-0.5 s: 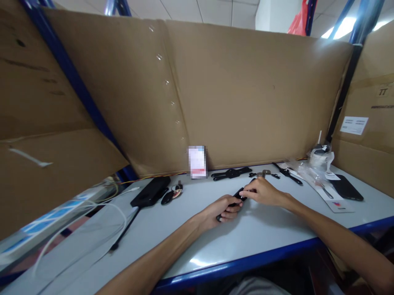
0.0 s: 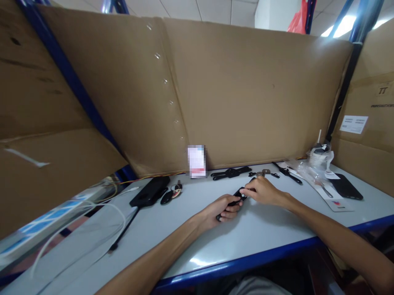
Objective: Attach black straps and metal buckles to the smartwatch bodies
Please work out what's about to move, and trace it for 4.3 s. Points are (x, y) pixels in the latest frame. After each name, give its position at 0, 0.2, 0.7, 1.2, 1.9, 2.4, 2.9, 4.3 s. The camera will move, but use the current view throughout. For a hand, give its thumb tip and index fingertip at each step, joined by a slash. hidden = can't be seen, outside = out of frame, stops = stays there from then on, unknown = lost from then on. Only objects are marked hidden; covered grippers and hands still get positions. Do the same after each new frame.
black smartwatch with straps: (239, 195) (239, 195) (240, 195) (240, 196) (241, 192) (239, 188) stops
left hand: (242, 199)/(239, 204) (242, 200)/(239, 204) (242, 201)/(239, 205) (242, 200)/(239, 205) (243, 196)/(241, 204) (242, 190)/(241, 201) (242, 192)/(239, 200) (243, 195)/(235, 204)
right hand: (241, 190)/(252, 198) (240, 192)/(252, 199) (240, 192)/(245, 198) (242, 190)/(249, 197) (250, 197)/(254, 195) (243, 196)/(247, 191) (241, 195)/(247, 190) (240, 192)/(244, 192)

